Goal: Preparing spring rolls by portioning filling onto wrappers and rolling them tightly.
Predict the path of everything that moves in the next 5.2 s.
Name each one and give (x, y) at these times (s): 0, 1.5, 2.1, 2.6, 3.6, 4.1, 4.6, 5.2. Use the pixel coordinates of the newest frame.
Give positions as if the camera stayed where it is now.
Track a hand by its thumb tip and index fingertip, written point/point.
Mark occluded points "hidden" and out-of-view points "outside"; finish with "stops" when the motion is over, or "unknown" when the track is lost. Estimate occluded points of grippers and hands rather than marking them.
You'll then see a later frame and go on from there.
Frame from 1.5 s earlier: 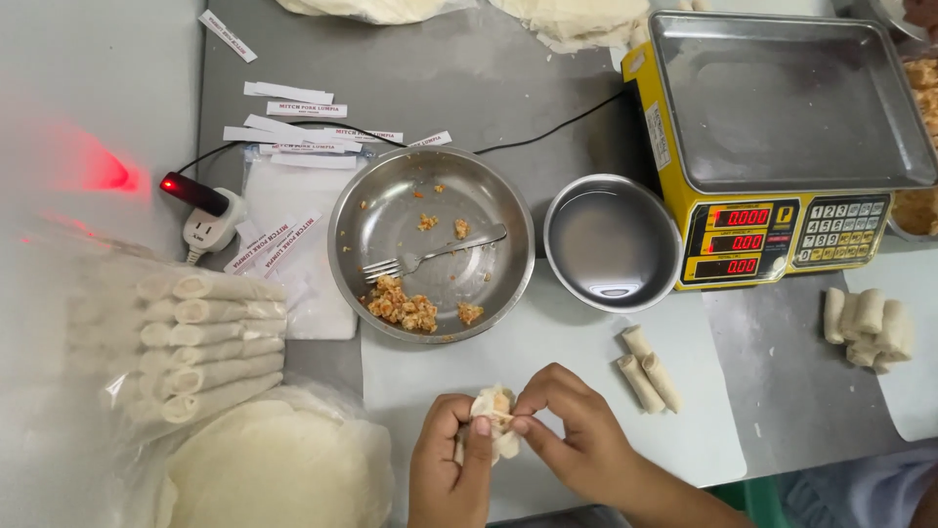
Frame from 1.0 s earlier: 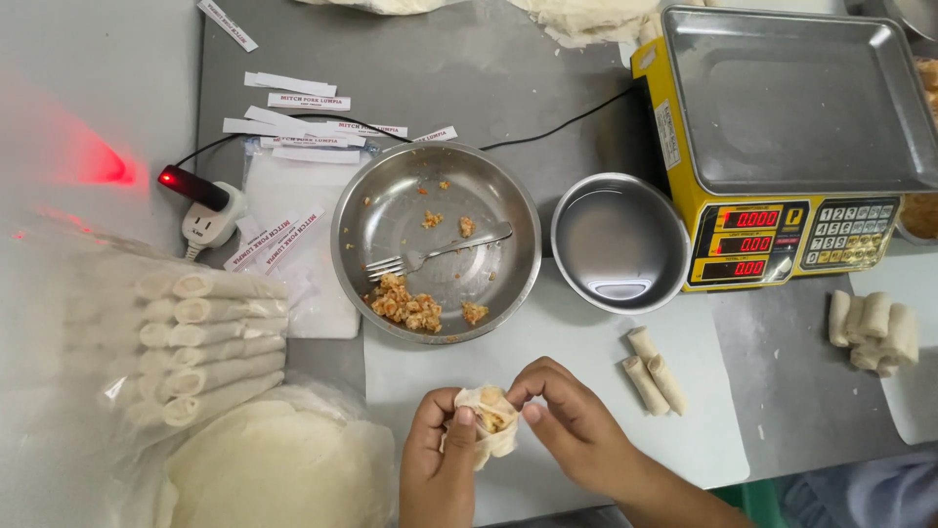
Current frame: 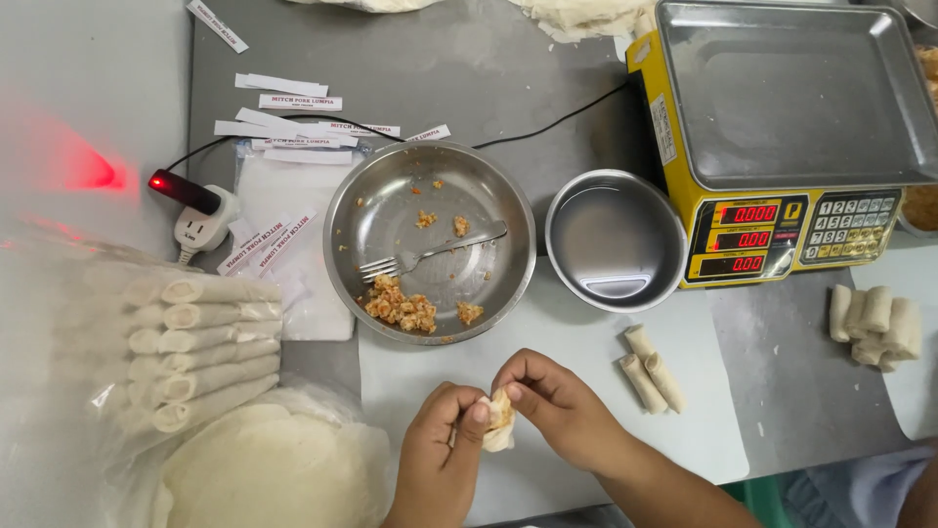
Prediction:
torn spring roll wrapper with filling: (497, 421) (479, 396) (481, 392) (478, 385) (461, 380) (439, 340) (434, 334) (436, 331)
metal fork: (434, 252) (434, 252) (434, 252) (434, 252) (434, 252) (425, 258) (454, 251) (472, 311)
left hand: (482, 404)/(491, 419) (450, 391)/(473, 387) (442, 379)/(458, 373) (432, 376)/(448, 377) (420, 370)/(434, 372) (406, 345)/(410, 346) (400, 335)/(406, 335) (403, 324)/(413, 321)
right hand: (505, 386)/(500, 397) (497, 374)/(496, 368) (516, 365)/(514, 373) (501, 353)/(505, 349) (473, 344)/(481, 360) (448, 261)/(439, 243) (510, 290)/(489, 274) (523, 334)/(492, 314)

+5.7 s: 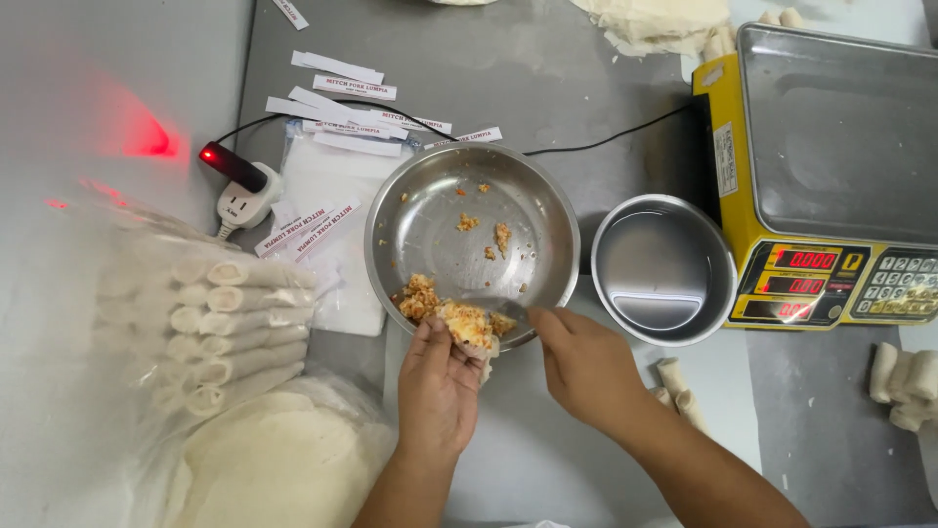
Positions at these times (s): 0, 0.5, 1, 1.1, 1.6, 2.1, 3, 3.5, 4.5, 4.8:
torn spring roll wrapper with filling: (469, 331) (473, 331) (483, 334) (485, 336) (487, 336) (478, 339) (476, 339) (473, 329) (462, 313) (462, 310)
metal fork: (516, 309) (520, 298) (514, 316) (512, 326) (520, 326) (519, 329) (514, 334) (525, 332) (516, 299) (502, 295)
left hand: (437, 320)/(449, 305) (448, 323)/(455, 301) (456, 318)/(467, 325) (462, 322)/(473, 324) (470, 328)/(482, 322) (455, 341)/(461, 309) (454, 341)/(460, 306) (444, 331)/(450, 310) (440, 292)/(446, 271) (449, 283)/(450, 269)
right hand: (556, 342)/(532, 319) (556, 336)/(537, 312) (564, 354)/(535, 324) (566, 353)/(532, 329) (566, 345)/(535, 323) (559, 368)/(539, 344) (550, 371)/(532, 345) (559, 360)/(545, 349) (519, 290)/(554, 290) (509, 294)/(536, 286)

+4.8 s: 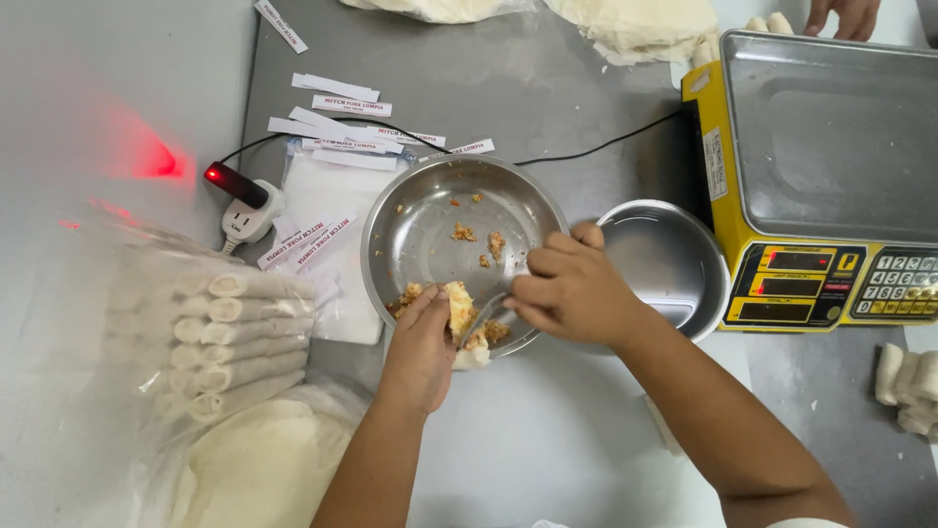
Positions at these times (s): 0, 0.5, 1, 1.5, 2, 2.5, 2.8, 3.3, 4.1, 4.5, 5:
torn spring roll wrapper with filling: (460, 320) (462, 324) (447, 317) (423, 306) (431, 306) (455, 316) (452, 311) (462, 320) (456, 309) (444, 306) (420, 307)
metal fork: (495, 305) (497, 292) (513, 298) (513, 268) (509, 270) (506, 282) (502, 303) (495, 270) (505, 297) (531, 269) (523, 263)
left hand: (446, 294)/(449, 280) (444, 296)/(465, 281) (420, 295)/(438, 284) (389, 289)/(404, 265) (401, 287)/(417, 264) (431, 299)/(451, 287) (433, 293)/(450, 284) (446, 292)/(461, 287) (437, 289)/(448, 285) (415, 290)/(424, 286) (380, 292)/(391, 290)
right hand: (503, 304)/(531, 296) (504, 292)/(530, 295) (517, 294)/(537, 295) (536, 276)/(531, 275) (543, 273)/(528, 276) (539, 280)/(537, 285) (530, 294)/(536, 303) (522, 271)/(527, 284) (538, 289)/(538, 298) (563, 262)/(562, 273) (565, 287)/(550, 279)

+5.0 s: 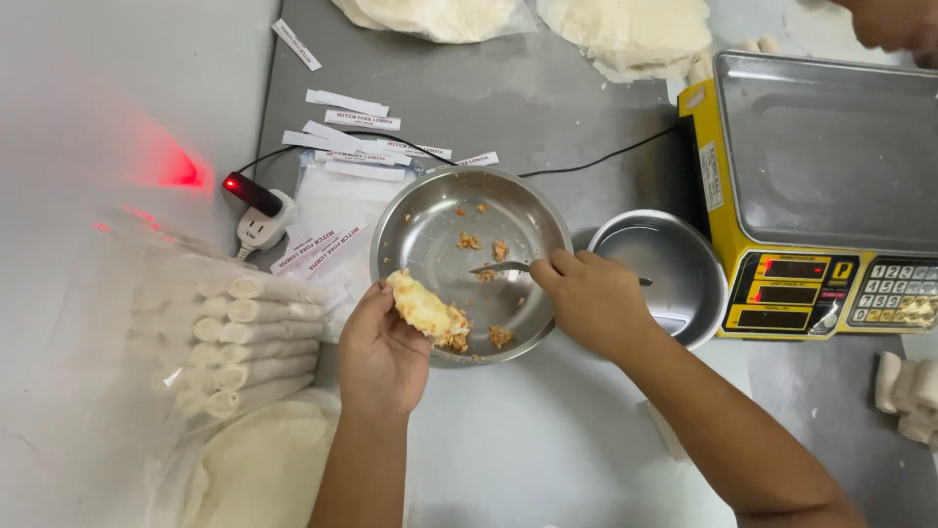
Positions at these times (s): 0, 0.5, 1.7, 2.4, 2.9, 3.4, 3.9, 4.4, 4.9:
torn spring roll wrapper with filling: (425, 308) (427, 313) (431, 347) (455, 360) (464, 363) (460, 348) (446, 320) (420, 301) (436, 315)
metal fork: (525, 267) (551, 324) (584, 294) (482, 294) (492, 295) (515, 302) (512, 312) (544, 256) (521, 293)
left hand: (386, 293)/(397, 291) (392, 300)/(405, 292) (397, 324)/(414, 308) (429, 332)/(418, 345) (444, 336)/(434, 346) (437, 319)/(435, 331) (422, 302)/(443, 285) (393, 290)/(409, 286) (412, 308)/(424, 290)
right hand: (565, 290)/(551, 282) (600, 358)/(578, 340) (635, 324)/(610, 310) (517, 286)/(494, 293) (542, 289)/(518, 303) (558, 289)/(534, 301) (539, 303)/(543, 316) (569, 268)/(561, 266) (564, 314)/(540, 299)

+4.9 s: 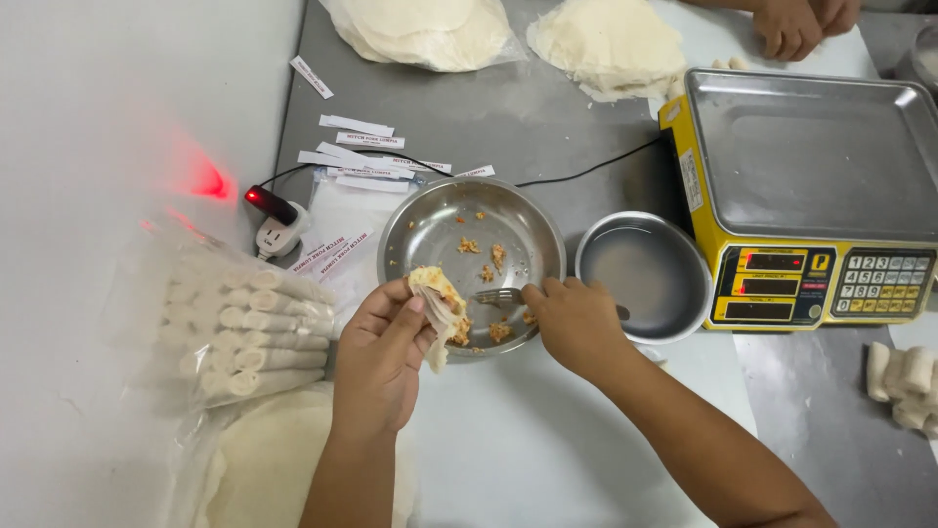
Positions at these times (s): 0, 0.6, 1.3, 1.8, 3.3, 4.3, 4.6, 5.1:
torn spring roll wrapper with filling: (438, 308) (413, 351) (410, 349) (397, 366) stops
thin white spring roll wrapper: hidden hidden hidden hidden (303, 476) (325, 477) (330, 480) (363, 468)
left hand: (415, 300)/(426, 285) (398, 341)/(409, 346) (393, 358)/(397, 355) (413, 403)/(409, 381) (389, 514)/(366, 475) (336, 525)/(339, 493) outside/(291, 519) (355, 486)/(342, 464)
right hand: (561, 315)/(537, 302) (541, 317)/(539, 313) (574, 353)/(567, 350) (567, 400)/(547, 383) (521, 429)/(498, 418) (568, 442)/(565, 447) (478, 420)/(479, 436) (435, 471)/(411, 468)

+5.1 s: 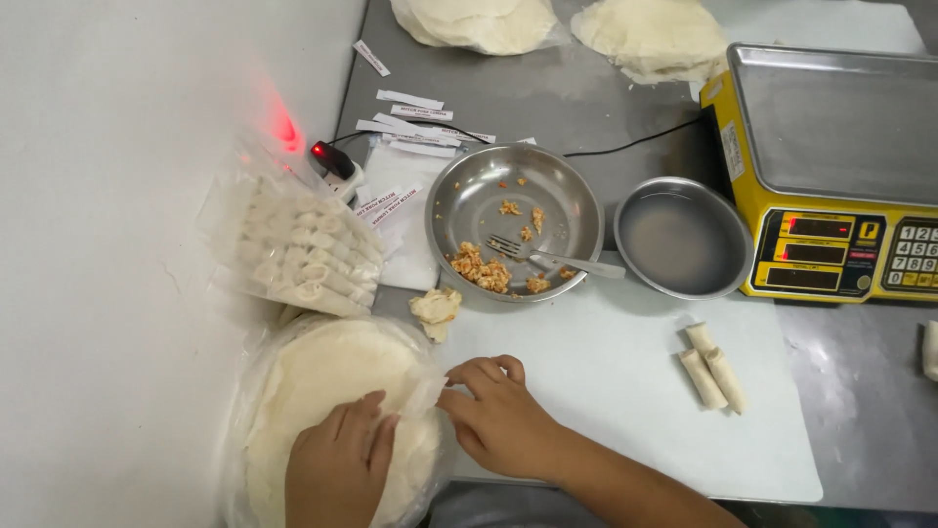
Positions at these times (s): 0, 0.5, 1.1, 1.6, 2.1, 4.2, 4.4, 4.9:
thin white spring roll wrapper: (399, 403) (174, 389) (532, 429) (598, 422) (585, 408) (640, 468) (660, 517) (594, 405)
left hand: (391, 418)/(380, 396) (111, 381)/(124, 397) (460, 412)/(457, 403) (586, 428)/(585, 409) (627, 488)/(614, 472) (489, 442)/(459, 393) (624, 518)/(624, 457) (550, 460)/(554, 463)
right hand: (466, 414)/(443, 408) (434, 447)/(397, 428) (610, 448)/(596, 451) (627, 436)/(601, 417) (630, 472)/(621, 450) (680, 468)/(664, 471) outside (688, 469)/(665, 458)

